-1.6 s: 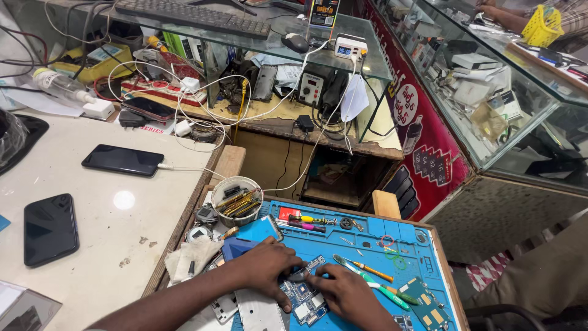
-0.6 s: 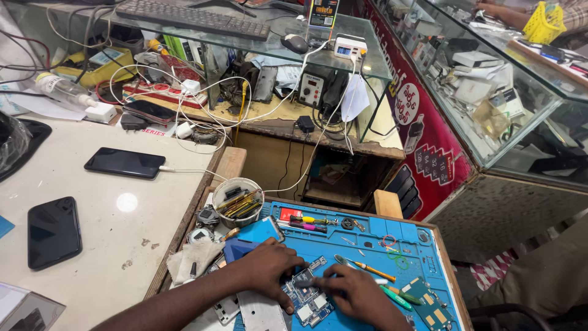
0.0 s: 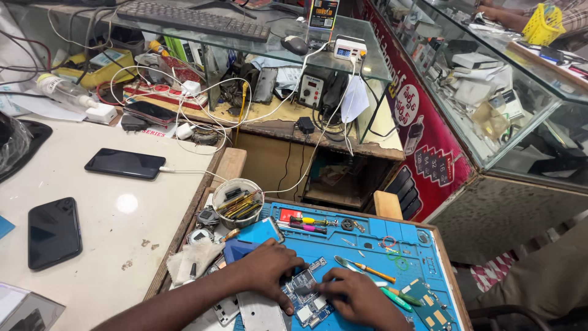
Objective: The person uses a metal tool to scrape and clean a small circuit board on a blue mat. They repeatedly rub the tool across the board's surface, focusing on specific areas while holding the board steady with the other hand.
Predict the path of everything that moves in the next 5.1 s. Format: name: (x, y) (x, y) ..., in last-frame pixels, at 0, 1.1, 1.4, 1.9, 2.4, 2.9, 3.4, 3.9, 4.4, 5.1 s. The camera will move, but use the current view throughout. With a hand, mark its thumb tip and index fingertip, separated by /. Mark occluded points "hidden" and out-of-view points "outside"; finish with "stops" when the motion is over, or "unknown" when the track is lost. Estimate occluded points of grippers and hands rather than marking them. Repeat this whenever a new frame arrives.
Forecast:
scrubbing brush with dark head and white handle: (311, 289) (312, 283) (313, 282) (311, 283) (317, 276) (314, 279) (312, 291) (311, 310) (303, 297) (301, 298)
right hand: (335, 301)/(318, 294) (337, 297)/(319, 283) (337, 295)/(320, 284) (336, 297)/(315, 284) (338, 291)/(322, 275) (339, 292)/(323, 279) (333, 303)/(316, 292) (332, 317)/(316, 310) (331, 308)/(310, 297) (327, 312)/(308, 298)

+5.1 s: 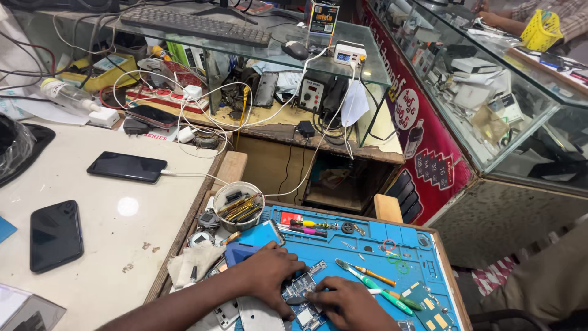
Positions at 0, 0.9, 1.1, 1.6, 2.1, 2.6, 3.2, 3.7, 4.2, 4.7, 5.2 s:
scrubbing brush with dark head and white handle: (301, 300) (316, 325) (312, 324) (315, 323) (321, 309) (320, 321) (319, 317) (326, 315) (317, 301) (308, 304) (309, 286)
right hand: (327, 314)/(309, 300) (340, 326)/(324, 323) (338, 325)/(321, 322) (337, 326)/(320, 322) (340, 319)/(326, 315) (340, 323)/(328, 317) (340, 319)/(329, 314) (344, 316)/(336, 311) (340, 308)/(325, 300) (333, 315)/(322, 308) (332, 298)/(315, 287)

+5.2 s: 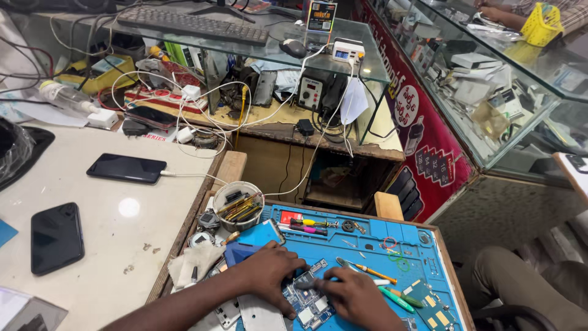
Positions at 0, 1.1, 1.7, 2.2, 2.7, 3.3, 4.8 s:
scrubbing brush with dark head and white handle: (310, 285) (327, 266) (334, 262) (323, 269) (326, 270) (314, 285) (319, 322)
right hand: (333, 296)/(316, 285) (335, 284)/(331, 271) (340, 281)/(337, 268) (335, 288)/(332, 276) (335, 288)/(330, 274) (325, 303)/(317, 290) (338, 327)/(329, 319)

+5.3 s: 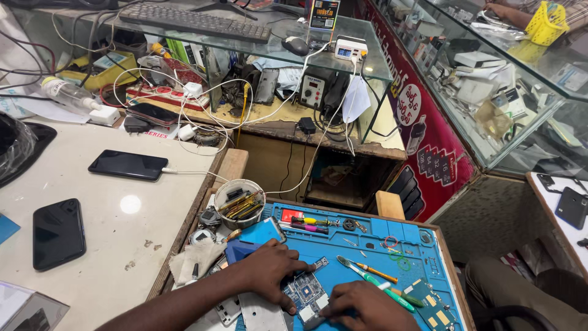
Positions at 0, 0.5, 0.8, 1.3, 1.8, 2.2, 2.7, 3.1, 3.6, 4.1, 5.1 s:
scrubbing brush with dark head and white handle: (318, 322) (321, 324) (316, 309) (325, 315) (323, 308) (317, 292) (312, 289) (309, 293) (317, 278) (312, 279) (321, 273)
right hand: (338, 322)/(325, 317) (338, 324)/(327, 318) (336, 316)/(323, 307) (346, 318)/(335, 314) (344, 313)/(335, 309) (337, 300)/(321, 290) (337, 303)/(317, 290) (334, 304)/(313, 291) (334, 290)/(319, 276) (336, 294)/(320, 279) (339, 288)/(323, 269)

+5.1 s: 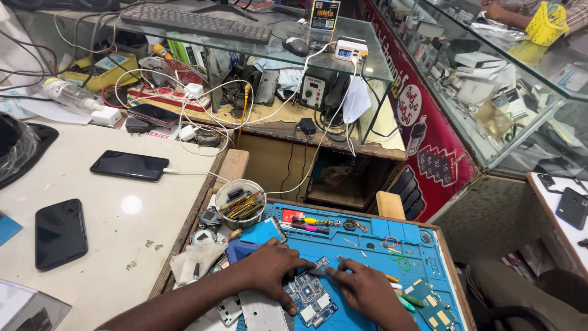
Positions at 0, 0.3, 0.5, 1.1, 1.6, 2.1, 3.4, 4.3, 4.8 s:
scrubbing brush with dark head and white handle: (322, 273) (321, 273) (313, 278) (320, 273) (318, 275) (329, 267) (335, 259) (332, 260) (326, 267)
left hand: (287, 317)/(311, 268) (286, 317)/(311, 268) (288, 317)/(312, 267) (288, 318)/(312, 265) (288, 318)/(309, 264) (288, 317)/(297, 275) stops
right hand: (340, 288)/(323, 269) (340, 290)/(325, 273) (337, 293)/(321, 278) (340, 287)/(324, 272) (340, 289)/(323, 270) (344, 284)/(336, 269) (347, 275)/(337, 250) (346, 284)/(336, 262) (341, 283)/(327, 261)

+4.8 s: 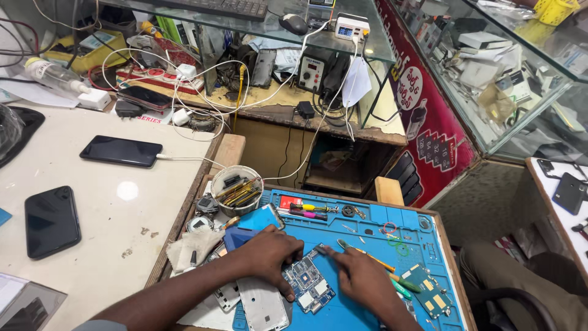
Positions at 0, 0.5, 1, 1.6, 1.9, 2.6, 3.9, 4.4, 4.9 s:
left hand: (287, 303)/(295, 261) (288, 303)/(295, 260) (289, 304)/(296, 262) (289, 304)/(296, 262) (289, 304)/(296, 262) (290, 299)/(300, 263) (294, 291)/(306, 257) (291, 290)/(308, 250) (292, 290)/(301, 259)

